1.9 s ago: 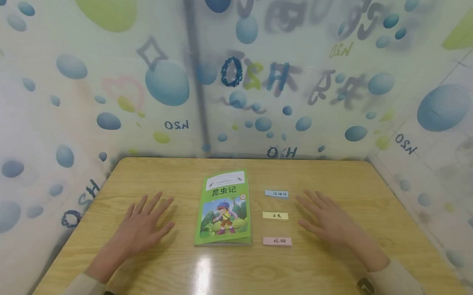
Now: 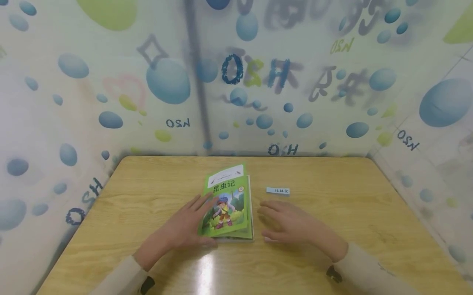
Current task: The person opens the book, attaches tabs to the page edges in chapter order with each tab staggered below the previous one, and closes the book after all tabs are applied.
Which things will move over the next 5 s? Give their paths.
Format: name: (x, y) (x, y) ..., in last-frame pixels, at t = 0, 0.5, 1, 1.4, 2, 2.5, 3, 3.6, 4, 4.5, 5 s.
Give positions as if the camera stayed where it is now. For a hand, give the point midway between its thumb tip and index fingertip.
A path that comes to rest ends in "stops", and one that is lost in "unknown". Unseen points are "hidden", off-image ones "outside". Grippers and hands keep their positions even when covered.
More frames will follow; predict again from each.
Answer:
green illustrated book: (226, 205) (226, 205) (225, 206) (222, 208) (206, 205) stops
left hand: (213, 219) (211, 218) (208, 217) (196, 208) (160, 203) (158, 208) (168, 214) (206, 214) (210, 211) (211, 211) (215, 224)
right hand: (256, 221) (247, 221) (245, 228) (246, 228) (247, 229) (246, 230) (242, 232) stops

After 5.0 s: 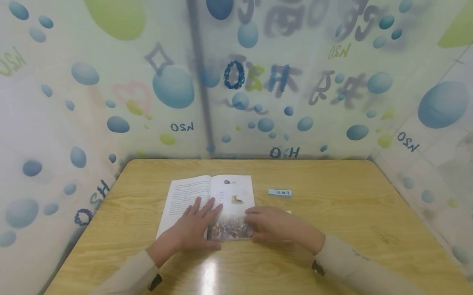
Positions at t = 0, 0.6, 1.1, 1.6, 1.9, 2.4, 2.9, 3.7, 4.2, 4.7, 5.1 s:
left hand: (218, 224) (218, 221) (216, 219) (213, 216) (205, 209) (177, 194) (172, 198) (206, 209) (209, 200) (213, 187) (212, 188)
right hand: (244, 232) (245, 230) (252, 227) (257, 226) (257, 227) (253, 227) (242, 227) (228, 232) (234, 233) stops

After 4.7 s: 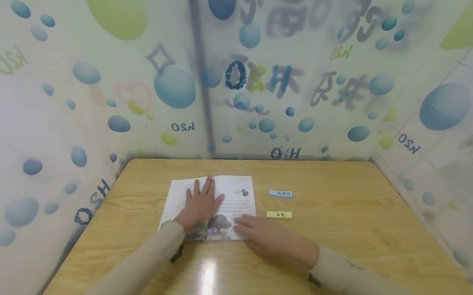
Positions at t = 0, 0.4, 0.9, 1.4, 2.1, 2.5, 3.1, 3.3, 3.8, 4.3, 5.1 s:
left hand: (213, 187) (212, 188) (211, 200) (209, 210) (212, 215) (212, 215) (217, 216) (218, 219) unknown
right hand: (235, 235) (234, 236) (235, 237) (235, 236) (238, 234) (236, 234) (242, 234) (250, 224) (278, 201) (281, 194) (279, 198)

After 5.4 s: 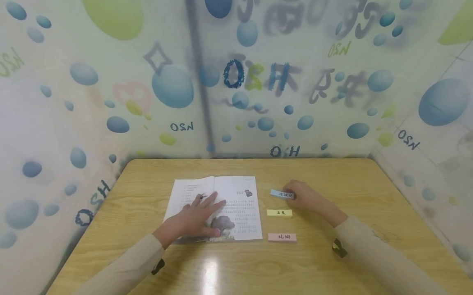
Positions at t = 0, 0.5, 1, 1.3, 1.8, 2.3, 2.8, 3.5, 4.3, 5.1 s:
blue sticky tab pad: (282, 194) (284, 195) (283, 195) (283, 196) (280, 198) (263, 197) (255, 199) (251, 199) stops
right hand: (281, 199) (283, 198) (281, 199) (281, 200) (277, 201) (260, 202) (251, 202) stops

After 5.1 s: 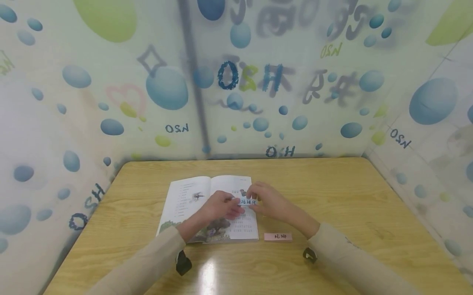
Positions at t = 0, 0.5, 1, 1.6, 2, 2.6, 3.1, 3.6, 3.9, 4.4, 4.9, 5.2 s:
blue sticky tab pad: (245, 202) (245, 202) (242, 205) (241, 206) stops
single blue sticky tab: hidden (247, 202) (244, 203) (241, 205) (240, 205) (238, 204) (235, 204) (235, 204) (235, 204) (234, 202) (232, 200) (241, 193)
left hand: (236, 205) (236, 205) (235, 207) (233, 209) (232, 210) (233, 216) (231, 215) stops
right hand: (245, 204) (245, 205) (244, 206) (242, 207) (241, 206) (240, 207) (237, 207) (235, 206) (235, 205) (235, 204) (235, 201) (244, 196)

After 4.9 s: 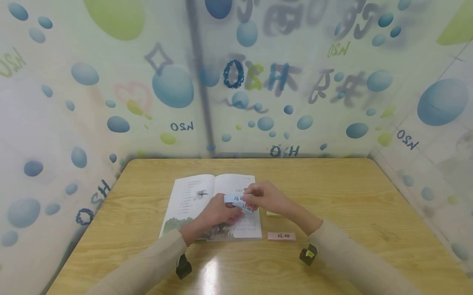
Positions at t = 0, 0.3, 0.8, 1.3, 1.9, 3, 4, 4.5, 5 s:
blue sticky tab pad: (243, 206) (243, 206) (246, 211) (242, 224) (241, 248) (237, 251) stops
single blue sticky tab: (236, 198) (245, 192) (270, 188) (278, 189) (275, 191) (275, 192) (276, 189) (275, 183) (272, 177)
left hand: (235, 210) (233, 212) (234, 214) (232, 229) (233, 253) (225, 256) (223, 221) (221, 203) (221, 201)
right hand: (239, 200) (248, 195) (272, 192) (280, 192) (278, 194) (278, 195) (279, 193) (277, 185) (275, 180)

